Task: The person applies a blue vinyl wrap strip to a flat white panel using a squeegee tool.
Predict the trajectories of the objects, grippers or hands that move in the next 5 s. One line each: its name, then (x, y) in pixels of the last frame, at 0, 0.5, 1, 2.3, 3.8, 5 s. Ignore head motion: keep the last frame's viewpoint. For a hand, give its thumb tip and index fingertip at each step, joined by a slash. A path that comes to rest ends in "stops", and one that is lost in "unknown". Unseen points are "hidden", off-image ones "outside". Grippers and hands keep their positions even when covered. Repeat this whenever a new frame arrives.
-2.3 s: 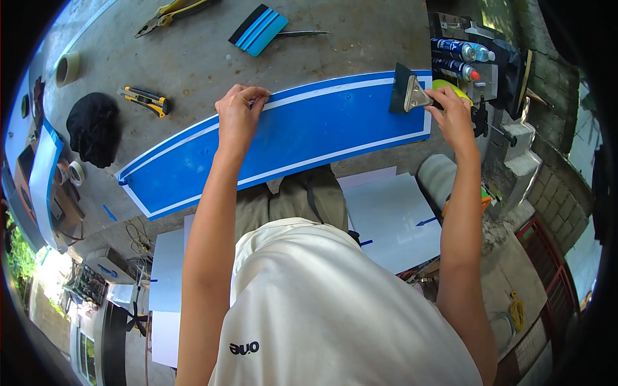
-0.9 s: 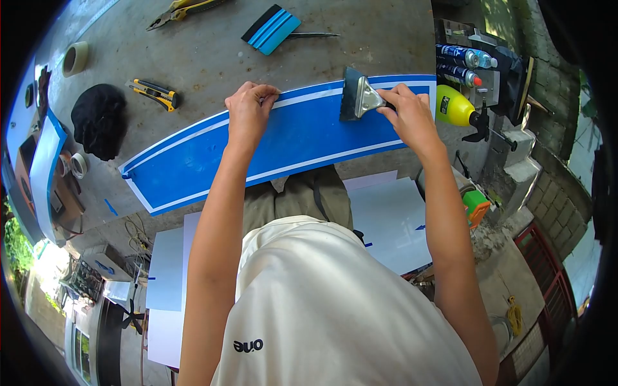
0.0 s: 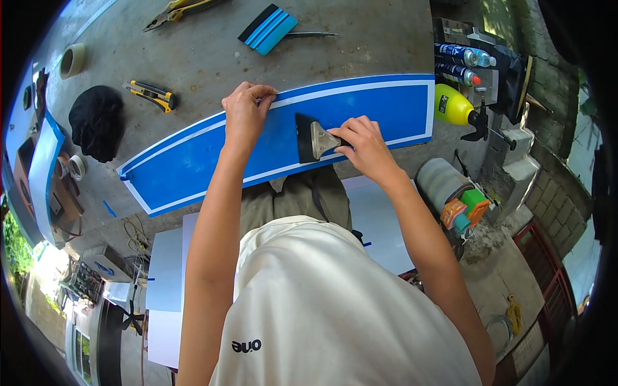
metal squeegee with black blade and handle: (321, 140) (319, 143) (319, 143) (313, 144) (301, 143) (299, 140)
narrow blue vinyl strip: (292, 93) (294, 91) (293, 93) (283, 95) (267, 100) (254, 107)
right hand: (339, 149)/(332, 129) (351, 112)/(348, 89) (365, 107)/(373, 83) (330, 142)/(323, 115) (329, 147)/(313, 135) (286, 126)/(270, 100)

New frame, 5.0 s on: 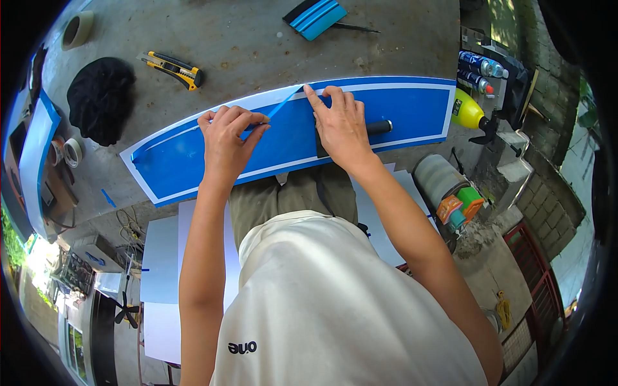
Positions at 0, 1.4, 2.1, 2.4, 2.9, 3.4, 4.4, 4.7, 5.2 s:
narrow blue vinyl strip: (295, 93) (286, 92) (298, 115) (293, 117) (290, 115) (289, 114) (289, 91) (284, 92) (279, 92)
left hand: (266, 127)/(263, 123) (217, 119)/(212, 115) (265, 170)/(267, 166) (261, 166)/(263, 163) (258, 163)/(260, 161) (256, 161)/(256, 160) (195, 116)/(191, 109) (188, 124)/(184, 114) (183, 123)/(175, 117)
right hand: (322, 116)/(310, 88) (319, 113)/(308, 86) (331, 95)/(328, 83) (319, 97)/(315, 88) (317, 94)/(315, 90) (327, 87)/(335, 83) (342, 87)/(341, 76) (327, 88)/(327, 80) (329, 87)/(327, 79)

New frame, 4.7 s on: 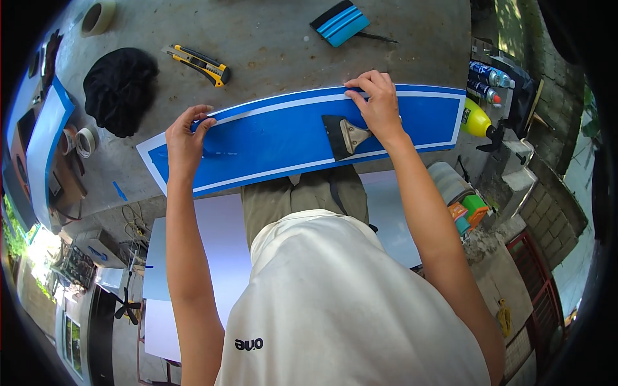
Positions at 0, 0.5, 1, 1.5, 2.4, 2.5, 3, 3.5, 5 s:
metal squeegee with black blade and handle: (351, 135) (351, 135) (351, 135) (351, 135) (354, 107) (336, 107) (291, 114) (283, 114) (292, 116)
narrow blue vinyl strip: (309, 95) (303, 94) (302, 95) (304, 94) (301, 94) (297, 96) (266, 101) (292, 97) (267, 103)
left hand: (212, 120)/(208, 109) (205, 119)/(197, 112) (204, 119)/(195, 115) stops
right hand: (349, 94)/(349, 85) (350, 93)/(349, 84) (349, 93)/(348, 85) (355, 120)/(357, 106) (360, 116)/(365, 101) (343, 117)/(349, 102) (299, 125)/(305, 107) (287, 126)/(301, 116) (288, 130)/(301, 116)

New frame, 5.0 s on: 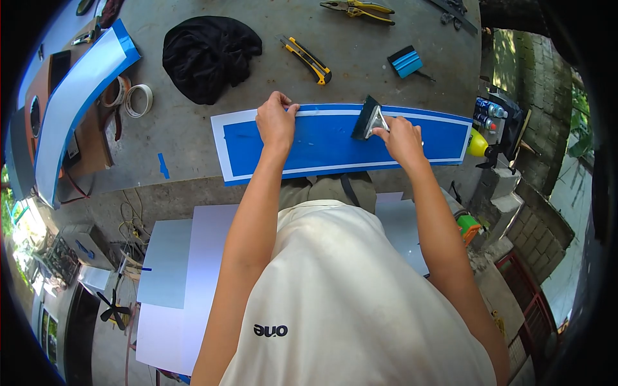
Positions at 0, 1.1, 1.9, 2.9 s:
metal squeegee with black blade and handle: (376, 121) (328, 124) (326, 122) (298, 119)
narrow blue vinyl strip: (357, 107) (349, 107) (347, 107) (344, 107)
left hand: (296, 107)/(287, 106) (270, 111)/(261, 102) (269, 109)/(259, 104) (270, 114)/(260, 107)
right hand: (371, 130)/(378, 123) (326, 135)/(334, 123) (324, 134)/(331, 122) (295, 131)/(308, 124)

